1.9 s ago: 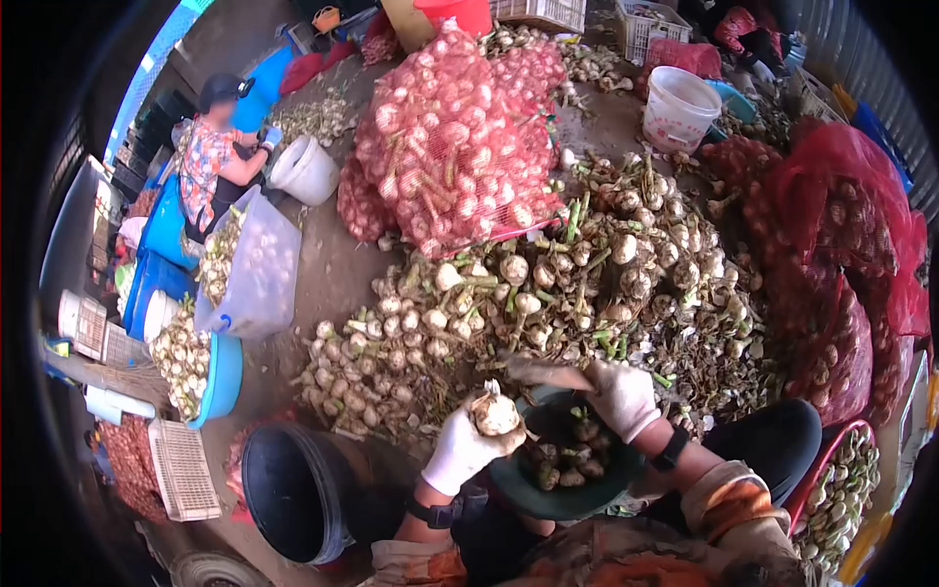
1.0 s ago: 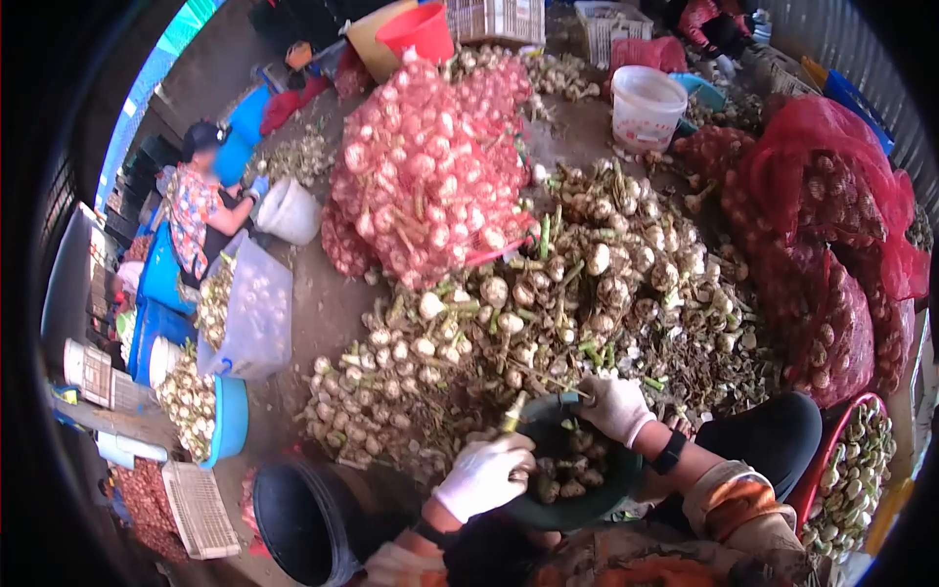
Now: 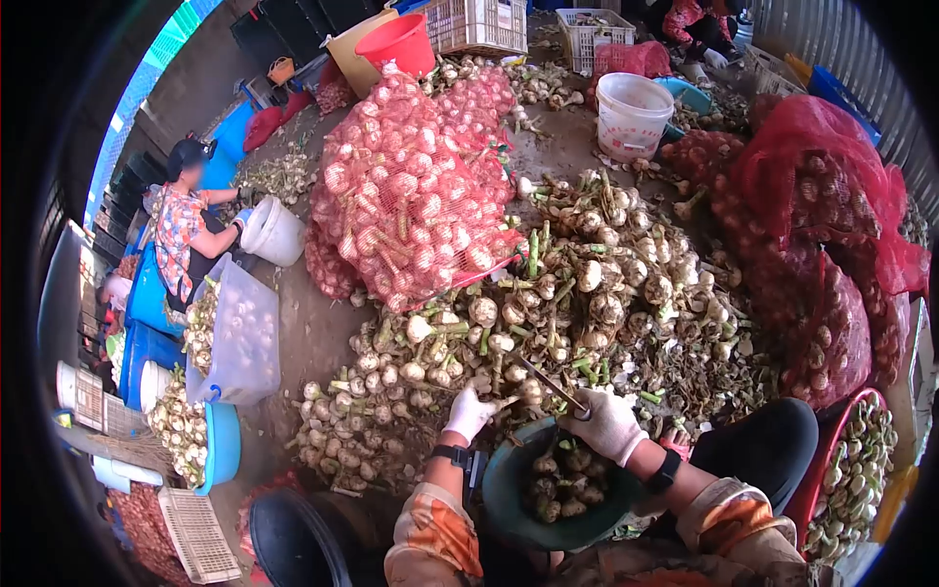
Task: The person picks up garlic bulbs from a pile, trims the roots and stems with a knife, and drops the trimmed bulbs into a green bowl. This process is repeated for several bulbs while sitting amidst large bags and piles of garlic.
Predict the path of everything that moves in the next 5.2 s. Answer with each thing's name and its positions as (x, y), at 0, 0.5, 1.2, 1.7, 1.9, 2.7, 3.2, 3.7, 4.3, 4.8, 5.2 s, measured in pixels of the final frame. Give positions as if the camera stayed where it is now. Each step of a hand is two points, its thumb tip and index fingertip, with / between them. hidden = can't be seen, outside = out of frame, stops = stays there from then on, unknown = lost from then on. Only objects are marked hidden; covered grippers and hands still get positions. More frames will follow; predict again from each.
cleaver knife: (549, 384) (573, 362) (569, 382) (565, 382) (568, 377) (479, 386) (481, 453) (529, 407) (565, 379) (589, 330) (514, 385)
garlic bulb: hidden hidden hidden hidden hidden (476, 442) (473, 428) (486, 454) (515, 479) hidden hidden
left hand: (499, 399)/(488, 376) (527, 406)/(523, 392) (507, 417)/(500, 412) (507, 417)/(492, 409) (499, 413)/(490, 410) (503, 462)/(486, 419) (488, 450)/(472, 412) (504, 479)/(497, 441) (523, 487)/(519, 469) (533, 379)/(531, 381) (494, 404)/(498, 384)
right hand: (561, 424)/(570, 408) (580, 402)/(595, 395) (576, 424)/(588, 412) (572, 416)/(585, 408) (571, 413)/(590, 408) (501, 432)/(510, 408) (536, 447)/(536, 435) (575, 413)/(581, 407) (576, 416)/(586, 410) (585, 385)/(593, 383) (554, 401)/(558, 395)

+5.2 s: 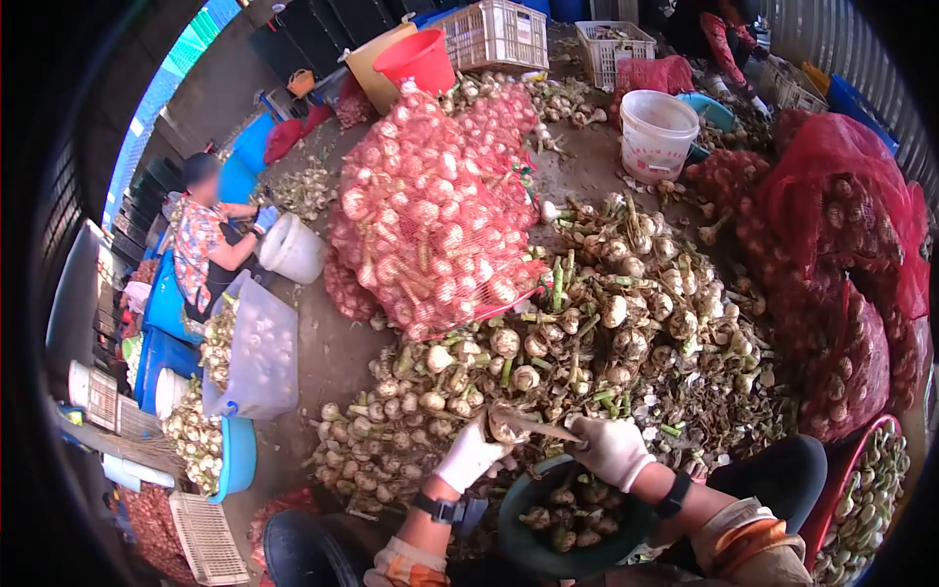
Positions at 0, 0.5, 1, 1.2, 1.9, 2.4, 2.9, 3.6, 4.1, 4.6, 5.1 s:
cleaver knife: (534, 427) (473, 493) (524, 427) (508, 439) (555, 421) (560, 394) (559, 398) (552, 430) (588, 435) (607, 401) (532, 428)
garlic bulb: (506, 427) (469, 473) (449, 474) (467, 479) hidden hidden hidden hidden hidden hidden hidden
garlic bulb: hidden hidden hidden hidden hidden (508, 438) (528, 472) (519, 486) (549, 517) hidden hidden
left hand: (513, 444)/(517, 424) (480, 486)/(475, 470) (475, 498)/(449, 451) (482, 492)/(471, 469) (497, 455)/(492, 434) (517, 436)/(512, 436) (546, 494)/(530, 458) (541, 500)/(525, 472) (545, 525)/(558, 510) (558, 430)/(546, 426) (516, 443)/(517, 424)
right hand: (573, 444)/(577, 438) (532, 488)/(531, 478) (563, 439)/(567, 434) (541, 457)/(548, 449) (571, 449)/(583, 441) (564, 441)/(575, 430) (549, 463)/(550, 451) (594, 447)/(599, 446) (606, 452)/(611, 443) (613, 434)/(629, 425) (569, 442)/(575, 436)

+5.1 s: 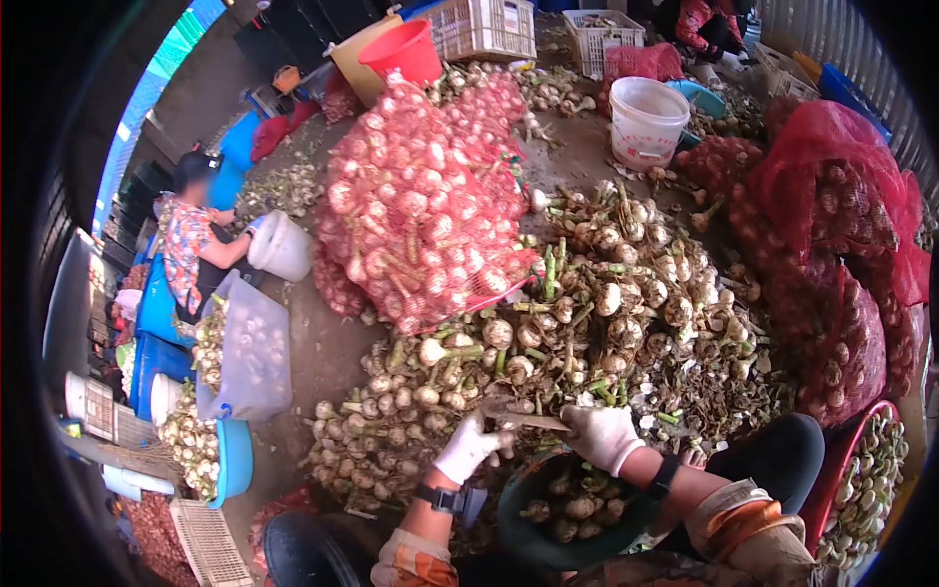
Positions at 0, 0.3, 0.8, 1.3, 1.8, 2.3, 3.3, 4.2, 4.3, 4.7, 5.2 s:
cleaver knife: (528, 420) (474, 467) (457, 495) (517, 427) (555, 416) (590, 376) (511, 500) (547, 442) (536, 464) (586, 428) (594, 408)
garlic bulb: (500, 417) (469, 454) (465, 465) (470, 477) (533, 520) hidden hidden hidden hidden hidden hidden
garlic bulb: (519, 368) (519, 368) (519, 368) (519, 368) (519, 368) (520, 374) (512, 480) (493, 501) (519, 504) (562, 531) hidden
left hand: (512, 436)/(514, 416) (481, 466)/(479, 443) (443, 449)/(471, 455) (496, 496)/(481, 466) (533, 519)/(541, 496) (511, 384)/(506, 384) (528, 506)/(517, 469) (515, 513)/(499, 485) (539, 513)/(527, 498) (562, 538)/(569, 506) (565, 428)/(580, 420)
right hand: (567, 434)/(573, 427) (535, 468)/(538, 460) (518, 490)/(519, 478) (557, 445)/(561, 437) (567, 447)/(575, 432) (594, 414)/(607, 405) (562, 499)/(564, 486) (592, 445)/(592, 441) (575, 473)/(575, 462) (597, 449)/(603, 439) (603, 429)/(613, 426)

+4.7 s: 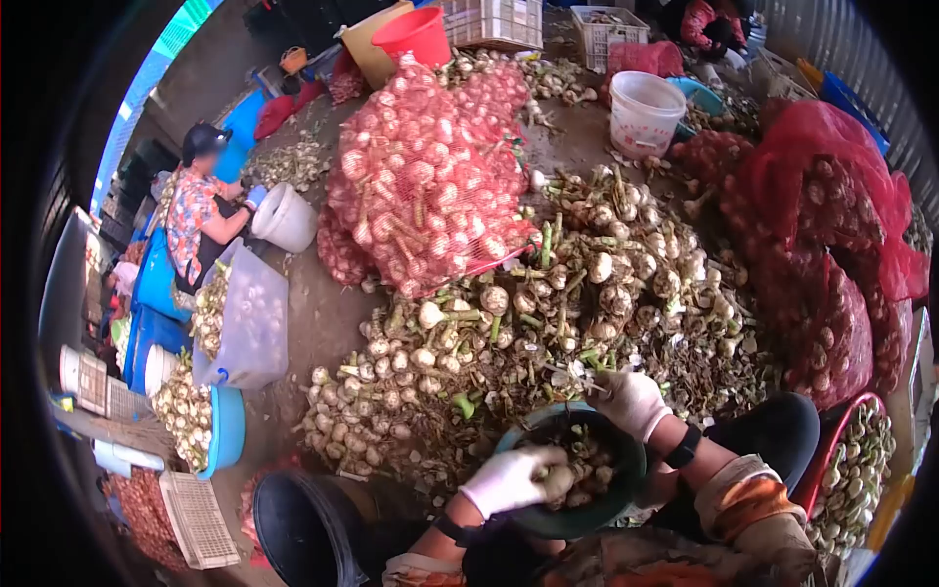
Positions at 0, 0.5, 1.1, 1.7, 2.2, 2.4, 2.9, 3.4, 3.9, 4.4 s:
cleaver knife: (578, 380) (586, 363) (570, 367) (552, 374) (565, 368) (570, 364) (562, 336) (547, 346) (631, 298) (618, 301)
large garlic bulb with green stem: (430, 314) (430, 314) (430, 314) (430, 314) (430, 314) (429, 314) (495, 363) (522, 368) (553, 372) (563, 357)
left hand: (554, 487)/(561, 456) (557, 393)/(571, 386) (523, 369)/(513, 379) (292, 493)/(286, 498) (457, 350)/(450, 322) (481, 315)/(470, 293) (491, 375)/(484, 364) (499, 416)/(496, 410) (531, 386)/(527, 378) (549, 368)/(545, 365)
right hand: (588, 400)/(594, 392) (594, 383)/(604, 382) (576, 387)/(582, 379) (567, 406)/(581, 401) (569, 401)/(582, 393) (572, 395)/(583, 388) (560, 369)/(567, 363) (537, 392)/(535, 382) (607, 357)/(606, 350) (600, 353)/(602, 349)

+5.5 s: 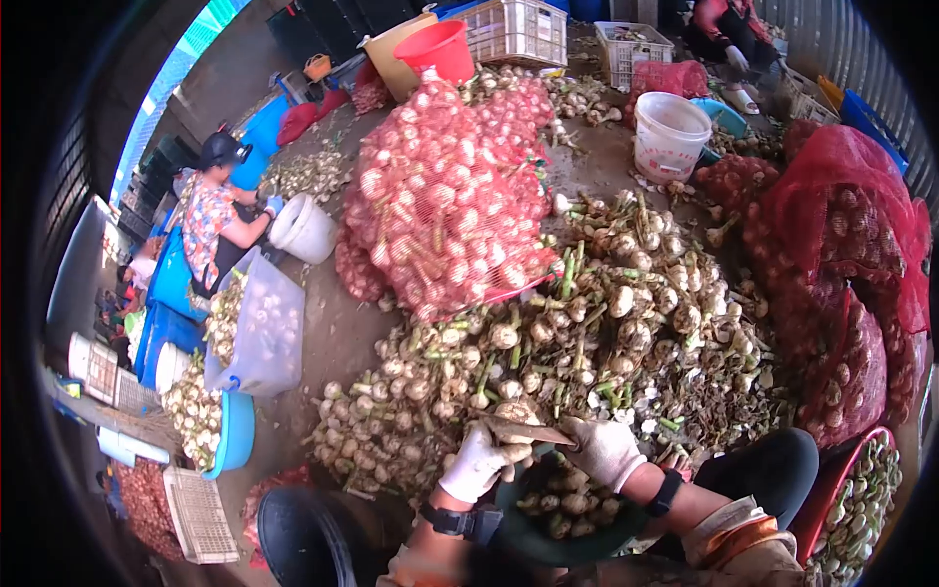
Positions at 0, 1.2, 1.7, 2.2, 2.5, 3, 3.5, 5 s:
cleaver knife: (528, 430) (553, 452) (557, 417) (545, 391) (528, 464) (506, 495) (530, 455) (517, 471)
large garlic bulb with green stem: (514, 421) (496, 502) hidden hidden hidden hidden hidden hidden
garlic bulb: hidden hidden (517, 415) (518, 465) (502, 473) (502, 473) (514, 489) hidden
left hand: (529, 448)/(532, 426) (530, 526)/(519, 522) (513, 431)/(502, 412) (531, 483)/(513, 439) (521, 493)/(501, 457) (514, 489)/(502, 466) (531, 506)/(524, 504) (516, 493)/(498, 453)
right hand: (562, 447)/(569, 437) (571, 460)/(579, 450) (579, 443)/(588, 432) (529, 455)/(526, 434) (538, 480)/(553, 469) (556, 485)/(558, 471) (563, 468)/(568, 456) (537, 488)/(547, 475)

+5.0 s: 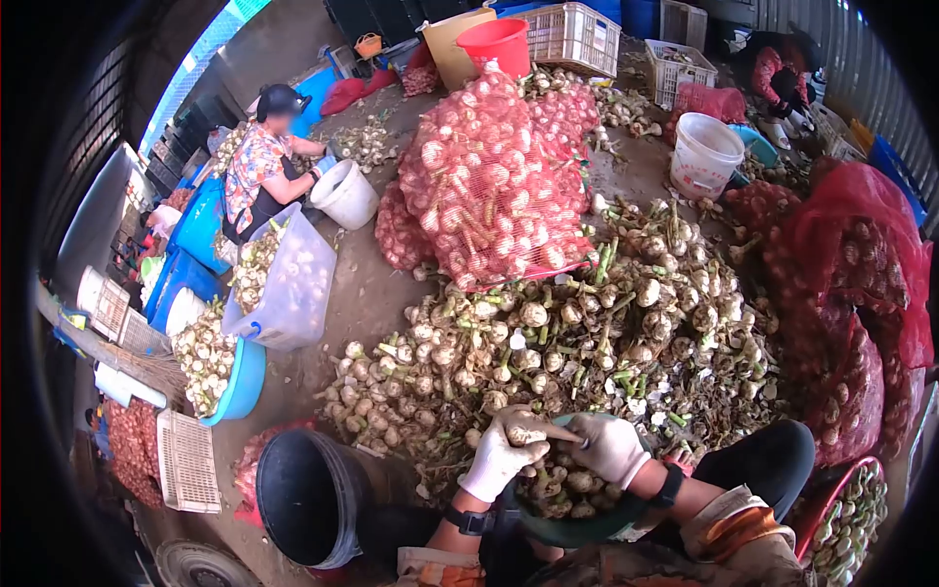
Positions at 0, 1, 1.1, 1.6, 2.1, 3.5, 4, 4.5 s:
cleaver knife: (546, 427) (576, 399) (581, 395) (578, 388) (574, 355) (597, 337) (502, 464) (581, 397)
garlic bulb: (522, 430) (519, 452) (541, 467) hidden hidden hidden hidden hidden
garlic bulb: hidden hidden hidden hidden (520, 399) (563, 391) (503, 438) (524, 457)
left hand: (542, 448)/(528, 409) (539, 461)/(531, 459) (551, 480)/(546, 475) (481, 439)/(465, 429) (509, 419)/(509, 395) (576, 409)/(573, 371) (513, 447)/(509, 432) (546, 473)/(528, 433)
right hand: (563, 445)/(573, 434) (589, 422)/(595, 410) (588, 420)/(595, 409) (590, 418)/(600, 410) (561, 407)/(560, 397) (579, 386)/(582, 372) (556, 458)/(554, 448) (592, 419)/(597, 413)

